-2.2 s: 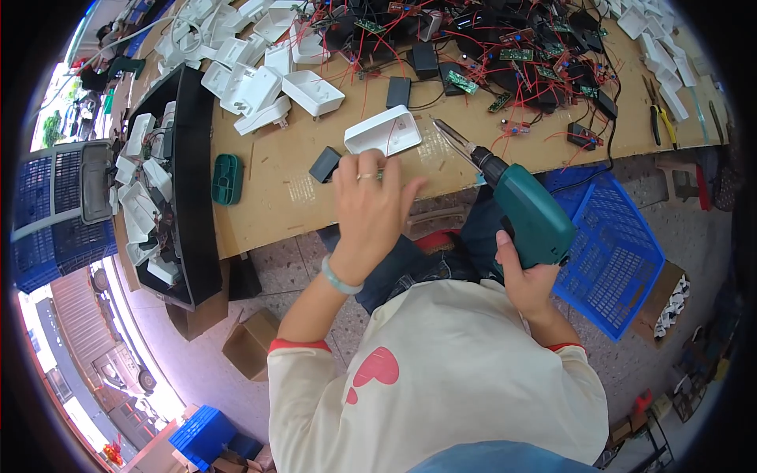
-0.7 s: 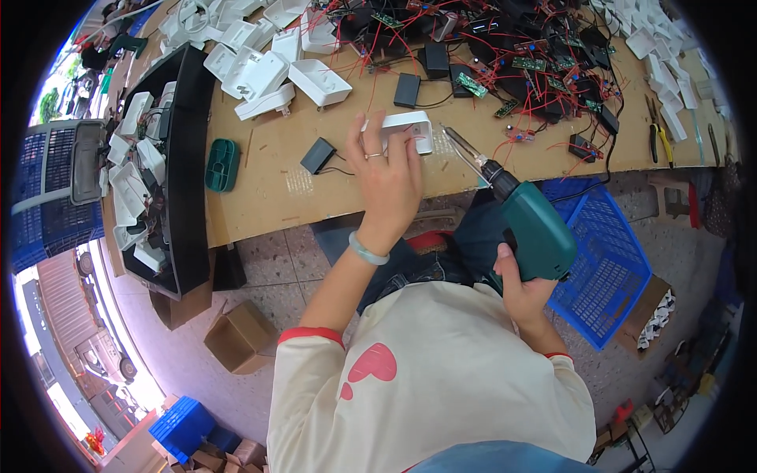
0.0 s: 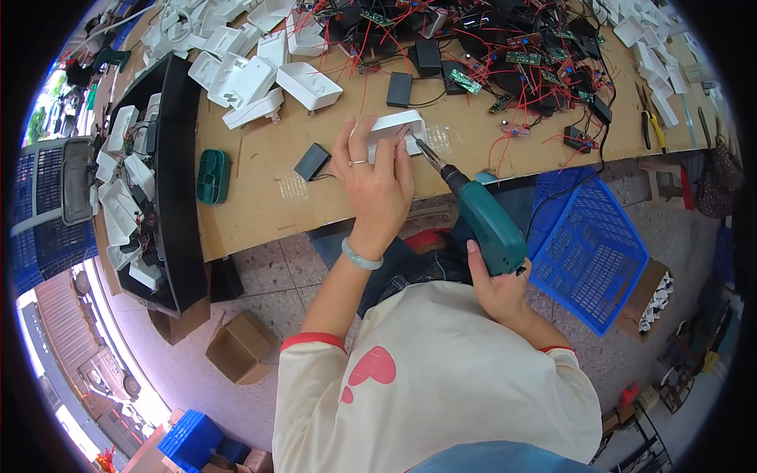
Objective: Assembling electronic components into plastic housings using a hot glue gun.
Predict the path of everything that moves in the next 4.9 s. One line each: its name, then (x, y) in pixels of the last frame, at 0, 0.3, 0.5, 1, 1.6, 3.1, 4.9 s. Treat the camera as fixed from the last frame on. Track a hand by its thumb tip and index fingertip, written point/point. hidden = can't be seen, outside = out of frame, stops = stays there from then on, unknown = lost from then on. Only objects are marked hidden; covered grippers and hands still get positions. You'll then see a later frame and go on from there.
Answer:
green soldering gun: (486, 219) (482, 215) (481, 214) (481, 213) (481, 217) (534, 224) hidden
white plastic housing: (394, 134) (396, 133) (396, 133) (396, 132) (396, 134) (392, 129) (364, 135)
black module with wired circuit board: (311, 162) (311, 162) (311, 162) (312, 162) (312, 161) (309, 158) (291, 185)
right hand: (469, 247)/(481, 228) (464, 243)/(478, 222) (464, 242)/(478, 220) (463, 241)/(478, 221) (465, 244)/(480, 226) (496, 245)/(504, 233) unknown

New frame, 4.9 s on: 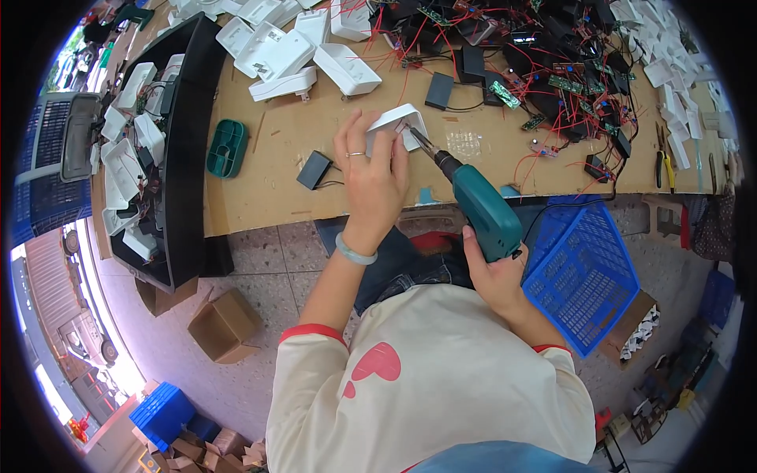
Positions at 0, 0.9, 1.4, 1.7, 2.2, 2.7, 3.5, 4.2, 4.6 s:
green soldering gun: hidden (480, 204) (482, 207) (483, 208) (505, 216) (535, 215) (561, 204) (588, 210) (592, 206)
white plastic housing: (395, 130) (396, 131) (397, 131) (397, 132) (395, 131) (391, 128) (107, 83) hidden hidden
white plastic housing: (347, 69) (347, 69) (347, 69) (347, 69) (347, 69) (347, 69) (347, 69) (357, 98) (410, 123)
black module with wired circuit board: (313, 169) (313, 169) (313, 169) (313, 169) (314, 170) (312, 167) (82, 142) hidden hidden

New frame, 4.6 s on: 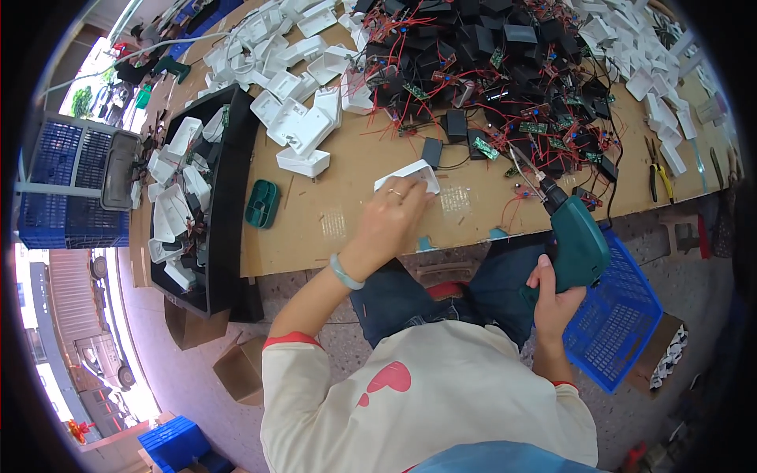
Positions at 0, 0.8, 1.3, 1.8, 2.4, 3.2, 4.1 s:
green soldering gun: (576, 234) (582, 231) (586, 234) (574, 227) (575, 230) (552, 246) (528, 252)
black module with wired circuit board: hidden hidden hidden hidden hidden (381, 129) (353, 190)
left hand: (425, 198)/(426, 183) (289, 58)/(291, 47) (368, 46)/(364, 43) (331, 52)/(320, 45) (348, 50)/(350, 48) (353, 180)/(361, 177) (407, 205)/(407, 197)
right hand: (542, 257)/(548, 243) (548, 255)/(554, 236) (551, 258)/(559, 238) (540, 254)/(547, 235) (541, 256)/(549, 236) (525, 275)/(530, 260) (505, 280)/(510, 259)

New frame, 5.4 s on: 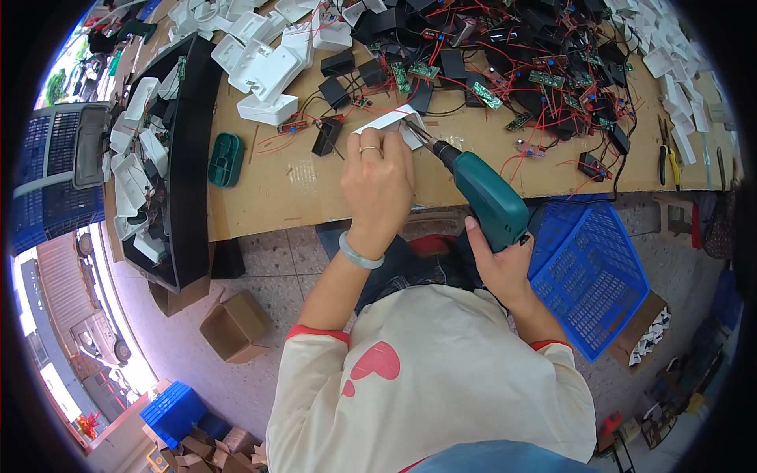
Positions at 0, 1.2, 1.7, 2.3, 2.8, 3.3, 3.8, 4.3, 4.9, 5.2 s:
green soldering gun: (486, 192) (487, 192) (486, 196) (509, 210) (549, 219) (550, 224) (552, 227) (546, 234) (574, 235) (540, 234)
left hand: (399, 143)/(394, 147) (400, 144)/(396, 145) (400, 144)/(396, 146) (401, 145)/(396, 144) (348, 176)/(334, 167) (351, 176)/(333, 178) (355, 179)/(349, 181) (401, 206)/(396, 193) (403, 172)/(406, 165) (401, 154)/(395, 154)
right hand: (470, 222)/(481, 206) (472, 223)/(484, 205) (473, 226)/(486, 208) (486, 240)/(494, 227) (513, 246)/(523, 224) (514, 252)/(523, 232) (517, 254)/(525, 236) (512, 258)/(520, 240) (531, 257)/(545, 233) (509, 259)/(522, 236)

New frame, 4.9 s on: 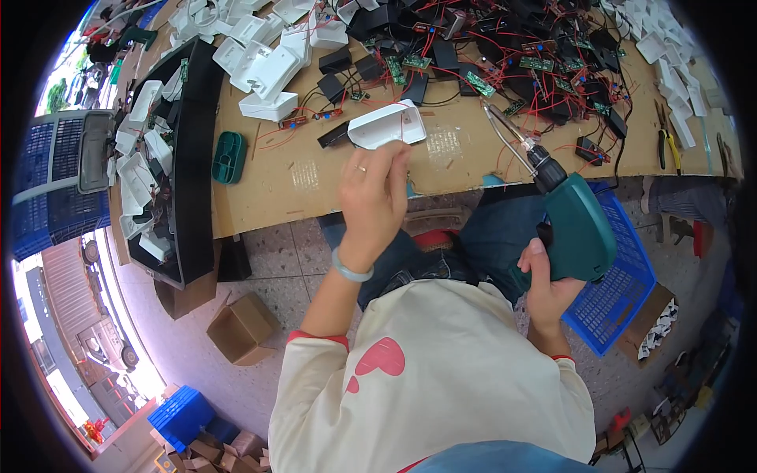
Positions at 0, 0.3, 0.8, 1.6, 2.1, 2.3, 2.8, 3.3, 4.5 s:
green soldering gun: (576, 218) (542, 218) (516, 209) (488, 194) (486, 191) (484, 192) (484, 192) (488, 194) (559, 205)
black module with wired circuit board: (334, 135) (332, 132) (329, 130) (322, 130) (321, 130) stops
left hand: (401, 160)/(403, 153) (399, 143)/(393, 144) (404, 145)/(400, 144) (399, 134)/(392, 128) (398, 134)/(393, 124) (398, 134)/(393, 124) (399, 135)/(393, 125) (400, 136)/(394, 125) (402, 151)/(386, 135)
right hand: (533, 242)/(546, 217) (511, 245)/(523, 221) (490, 238)/(498, 220) (471, 222)/(485, 202) (470, 220)/(484, 201) (471, 220)/(485, 201) (475, 220)/(487, 201) (476, 224)/(490, 205) (521, 233)/(530, 215)

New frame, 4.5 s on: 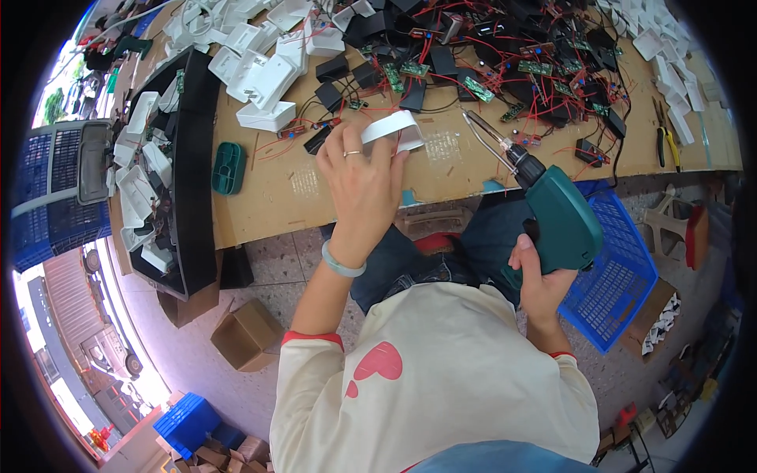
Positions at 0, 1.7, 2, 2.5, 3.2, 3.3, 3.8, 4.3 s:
green soldering gun: (558, 209) (573, 194) (583, 193) (601, 198) (591, 194) (590, 197) (575, 215) (548, 225)
white plastic housing: (272, 80) (280, 74) (255, 65) (441, 147) (414, 138) stops
black module with wired circuit board: (329, 96) (329, 96) (329, 96) (329, 96) (329, 96) (329, 96) (325, 127) (335, 156)
left hand: (403, 159)/(387, 143) (292, 85)/(258, 65) (271, 80)/(235, 59) (421, 171)/(420, 136) (361, 155)/(342, 136) (331, 132)/(310, 119) (243, 112)/(255, 94) (405, 161)/(410, 147)
right hand: (522, 238)/(530, 220) (536, 223)/(544, 198) (543, 217)/(552, 192) (560, 218)/(568, 198) (549, 218)/(558, 197) (547, 220)/(555, 199) (537, 240)/(546, 219) (519, 252)/(528, 233)

